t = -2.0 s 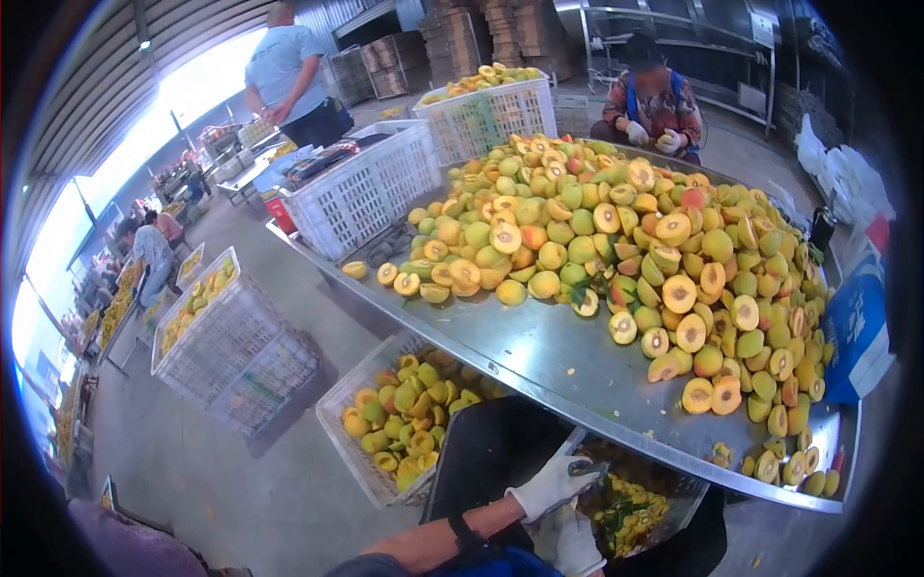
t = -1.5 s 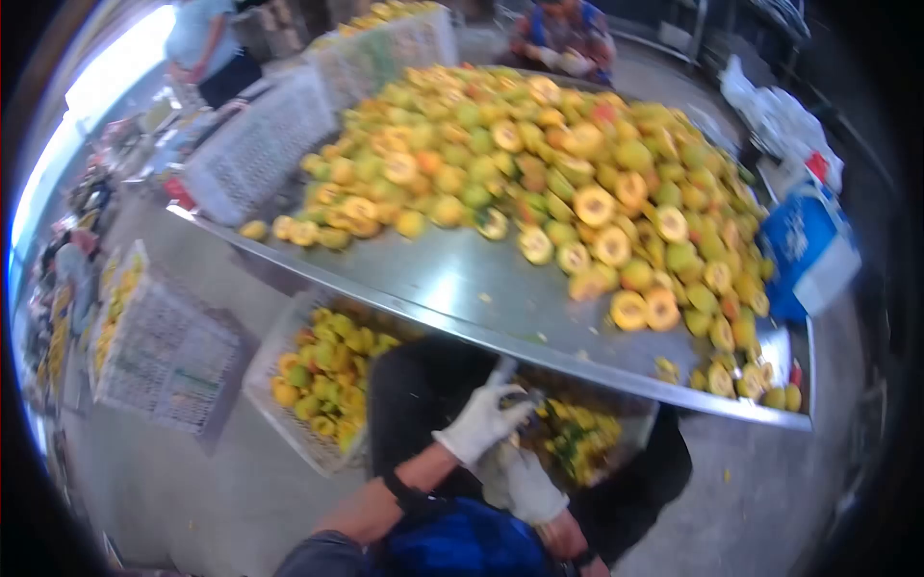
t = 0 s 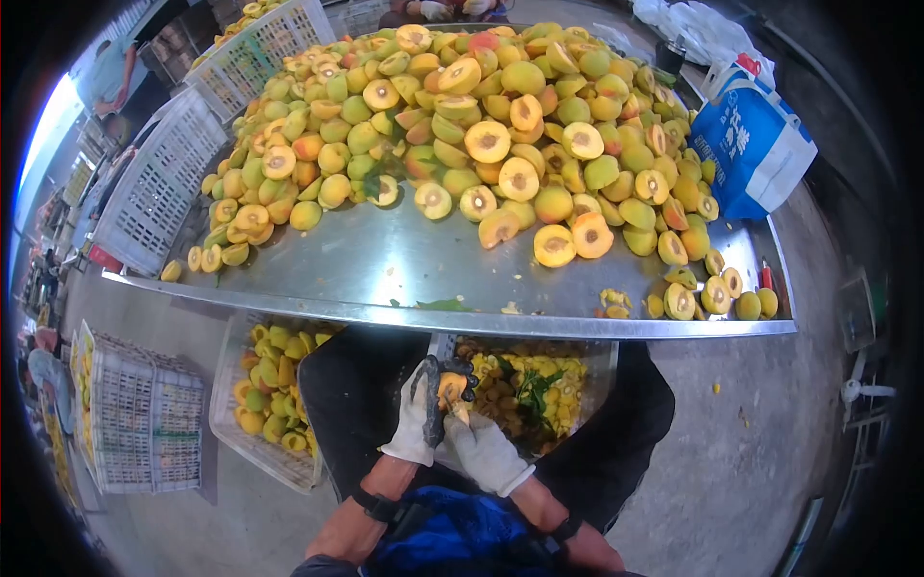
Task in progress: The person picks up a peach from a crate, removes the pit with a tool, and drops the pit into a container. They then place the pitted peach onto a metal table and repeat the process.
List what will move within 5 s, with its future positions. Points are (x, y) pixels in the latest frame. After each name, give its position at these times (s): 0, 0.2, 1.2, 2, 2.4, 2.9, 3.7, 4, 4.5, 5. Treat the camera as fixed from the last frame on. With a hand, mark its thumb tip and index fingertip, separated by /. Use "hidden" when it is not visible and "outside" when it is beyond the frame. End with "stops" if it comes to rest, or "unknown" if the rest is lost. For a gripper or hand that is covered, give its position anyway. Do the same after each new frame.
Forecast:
small metal pitting knife: (462, 413) (462, 403) hidden hidden (395, 422) (441, 424) (450, 423) (452, 423) (458, 423) (490, 381)
peach half: (452, 387) (457, 380) (431, 383) (378, 387) (414, 403) (449, 408) (457, 425) (457, 398) (451, 391) hidden
left hand: (430, 369)/(452, 364) (441, 376)/(452, 361) (453, 382)/(452, 368) (389, 378)/(399, 373) (399, 383)/(426, 392) (435, 385)/(460, 395) (447, 390)/(453, 363) (436, 371)/(456, 377) (414, 357)/(458, 360) (294, 362)/(278, 337)
right hand: (453, 422)/(449, 425) (457, 417)/(451, 422) (446, 428)/(444, 450) (399, 424)/(405, 449) (404, 430)/(413, 462) (449, 434)/(449, 468) (433, 449)/(438, 443) (440, 447)/(445, 443) (453, 443)/(453, 437) (489, 397)/(485, 413)

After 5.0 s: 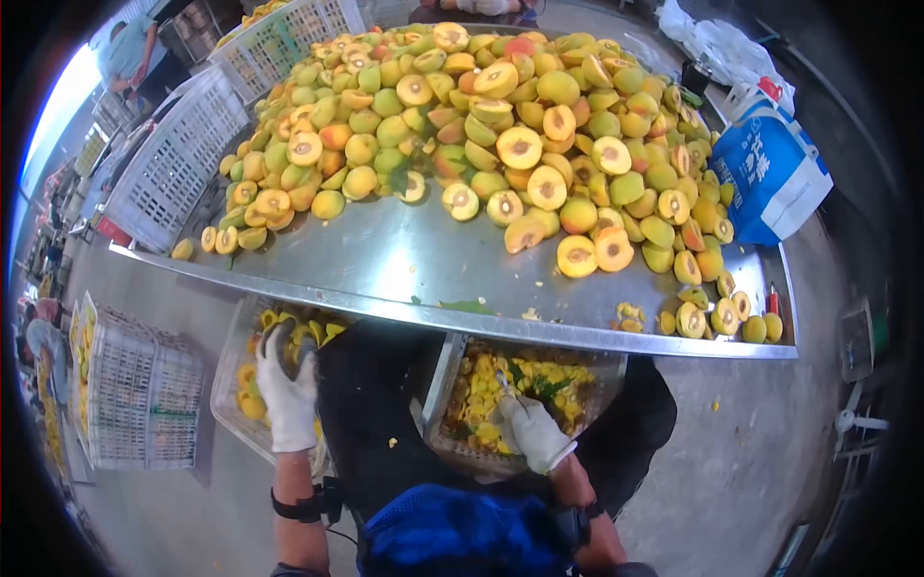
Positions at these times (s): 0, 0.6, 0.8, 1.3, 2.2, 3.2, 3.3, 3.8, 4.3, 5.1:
small metal pitting knife: (504, 384) (513, 402) (539, 389) (494, 398) (482, 413) (484, 423) (494, 422) (519, 409) (574, 383) (520, 406)
peach half: (524, 234) (530, 230) (519, 258) (459, 371) (480, 390) (451, 382) (402, 378) hidden hidden hidden
peach half: (576, 255) (576, 255) (576, 255) (576, 255) (576, 255) (576, 255) (576, 255) (576, 255) (550, 318) (519, 385)
left hand: (312, 353)/(297, 327) (527, 250)/(524, 207) (529, 270)/(521, 236) (434, 360)/(464, 343) (477, 374)/(486, 369) (410, 337)/(457, 345) (359, 339)/(393, 344) (559, 273)/(554, 234) (564, 335)/(565, 281) (515, 372)/(526, 361)
right hand: (503, 399)/(496, 415) (512, 414)/(505, 423) (532, 409)/(518, 413) (488, 424)/(496, 411) (482, 432)/(478, 423) (485, 448)/(472, 456) (497, 442)/(489, 447) (517, 424)/(518, 426) (557, 405)/(549, 401) (511, 425)/(513, 407)

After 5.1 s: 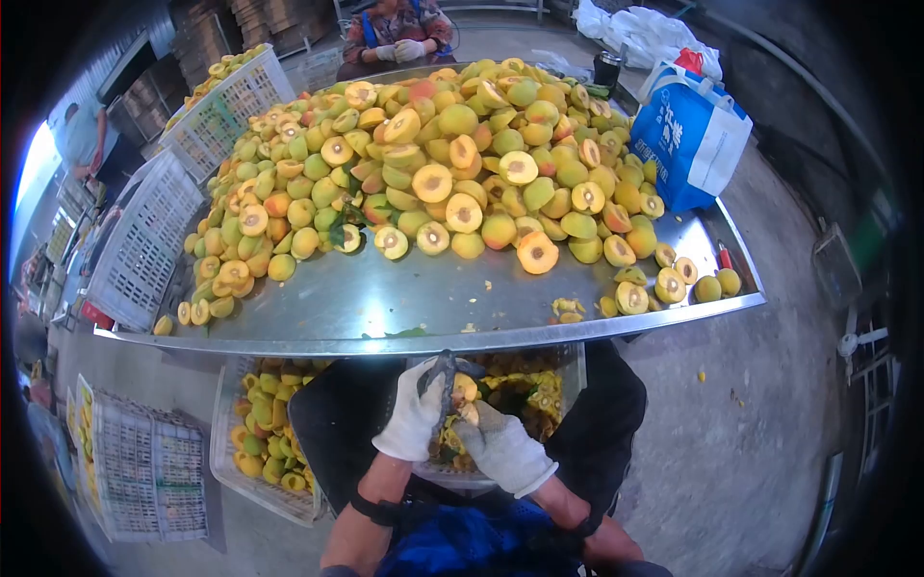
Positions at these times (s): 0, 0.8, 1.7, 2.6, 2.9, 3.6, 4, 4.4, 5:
small metal pitting knife: (468, 410) (448, 429) (483, 413) (434, 404) (436, 404) (441, 405) (443, 419) (442, 422) (446, 426)
peach half: (462, 391) (459, 413) hidden hidden hidden hidden hidden hidden hidden
greenish peach half: (390, 242) (390, 242) (391, 240) (418, 391) (421, 390) (432, 389) (443, 404) (432, 400) (447, 411)
left hand: (450, 378)/(460, 368) (448, 397)/(473, 391) (391, 246)/(374, 220) (408, 385)/(416, 371) (391, 378)/(418, 368) (416, 381)/(429, 371) (433, 388)/(432, 378) (421, 385)/(446, 384) (445, 404)/(453, 399)
right hand: (462, 428)/(463, 413) (449, 441)/(444, 463) (481, 426)/(480, 441) (431, 432)/(430, 421) (433, 422)/(443, 413) (437, 423)/(439, 414) (436, 437)/(438, 426) (439, 435)/(436, 434) (439, 443)/(439, 463)

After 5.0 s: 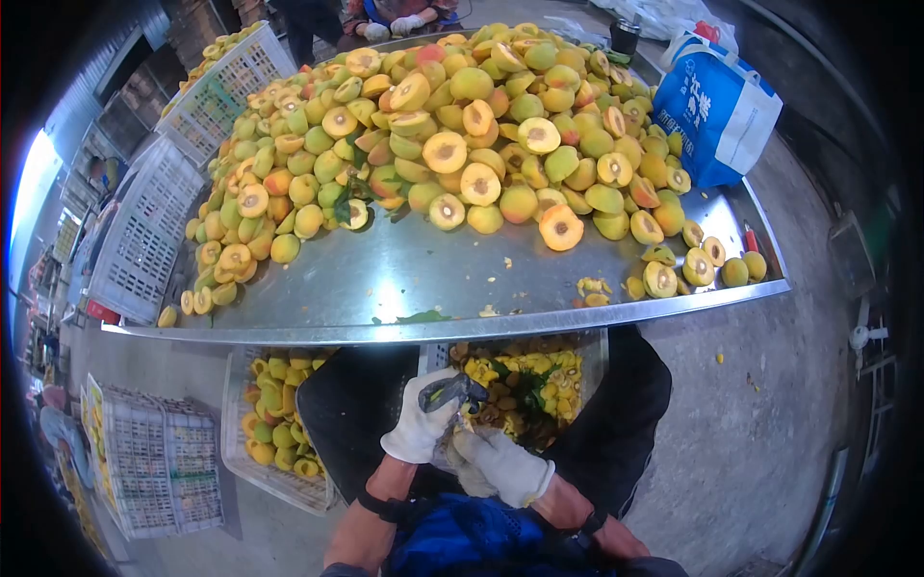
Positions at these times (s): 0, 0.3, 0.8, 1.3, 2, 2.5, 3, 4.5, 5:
small metal pitting knife: (465, 421) (460, 422) (461, 425) (465, 428) (492, 416) (479, 408) (437, 386) (451, 412) (482, 393)
peach half: (284, 248) (284, 248) (284, 248) (284, 248) (272, 244) (304, 274) (380, 346) (460, 395) (402, 387)
left hand: (463, 397)/(471, 391) (455, 388)/(468, 387) (453, 392)/(477, 390) (411, 360)/(459, 374) (284, 256)/(266, 232) (308, 289)/(290, 257) (336, 334)/(379, 310) (450, 380)/(468, 368) (353, 367)/(391, 356)
right hand: (457, 439)/(457, 461) (452, 437)/(451, 461) (462, 439)/(469, 472) (466, 452)/(466, 472) (488, 426)/(493, 423) (474, 423)/(480, 432) (434, 419)/(442, 403) (454, 428)/(451, 455) (482, 416)/(473, 434)

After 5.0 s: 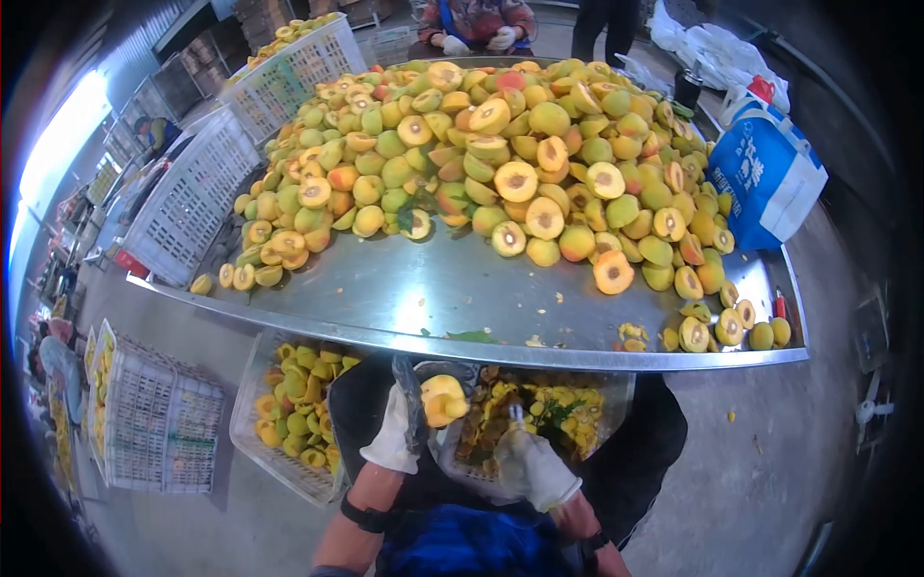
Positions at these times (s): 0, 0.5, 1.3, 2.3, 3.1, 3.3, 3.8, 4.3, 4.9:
small metal pitting knife: (517, 417) (531, 442) (502, 419) (472, 417) (486, 424) (478, 427) (478, 430) (480, 438) (482, 438)
peach half: (443, 400) (406, 396) hidden hidden hidden hidden hidden hidden hidden
peach half: (287, 241) (287, 241) (302, 267) (464, 395) (452, 411) (456, 413) (462, 410) (472, 412) (481, 420)
left hand: (405, 375)/(440, 369) (381, 389)/(393, 373) (308, 277)/(294, 251) (437, 390)/(451, 372) (441, 396)/(447, 376) (444, 402)/(446, 384) (458, 406)/(452, 384) (464, 417)/(471, 388) (473, 425)/(487, 396)
right hand: (514, 438)/(500, 454) (525, 453)/(532, 449) (494, 431)/(495, 425) (467, 439)/(472, 429) (476, 448)/(477, 440) (470, 452)/(471, 442) (471, 447)/(471, 441) (471, 451)/(461, 457) (473, 458)/(465, 479)

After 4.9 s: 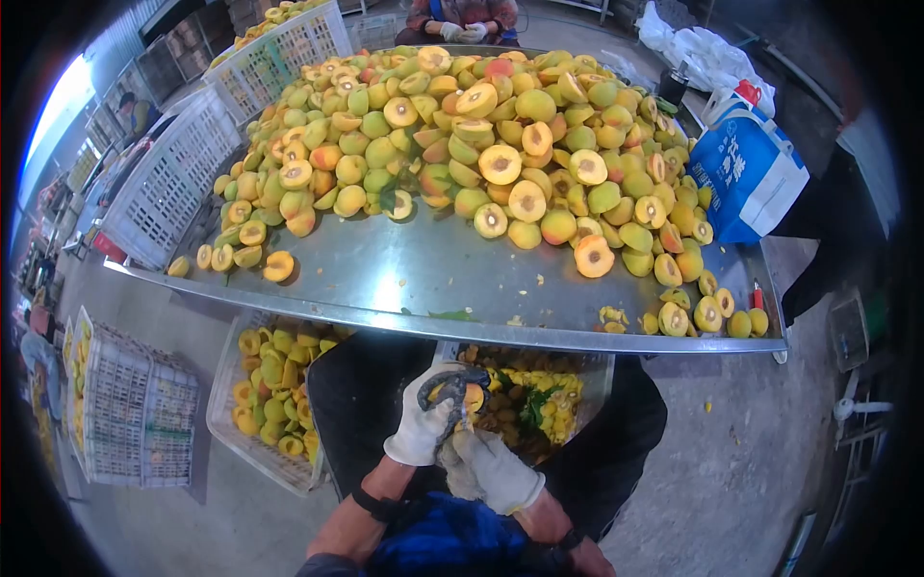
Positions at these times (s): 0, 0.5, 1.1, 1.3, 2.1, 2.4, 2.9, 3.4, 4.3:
small metal pitting knife: (466, 417) (466, 425) (476, 426) (471, 438) (520, 407) (528, 398) (508, 386) (485, 401) (486, 421)
peach half: (466, 397) (476, 411) (480, 407) (488, 424) hidden hidden hidden hidden hidden
peach half: (489, 219) (489, 219) (489, 219) (489, 219) (489, 219) (498, 239) (485, 371) (472, 383) (489, 402)
left hand: (459, 401)/(471, 374) (464, 393)/(485, 386) (465, 383)/(496, 383) (474, 402)/(499, 400) (469, 238)/(463, 200) (505, 243)/(491, 216) (482, 373)/(486, 343) (462, 376)/(469, 360) (489, 384)/(498, 382)
right hand: (458, 438)/(450, 460) (467, 439)/(462, 465) (476, 443)/(472, 464) (483, 445)/(470, 476) (513, 417)/(505, 433) (520, 410)/(511, 422) (498, 394)/(490, 384) (478, 424)/(485, 416) (479, 439)/(465, 447)

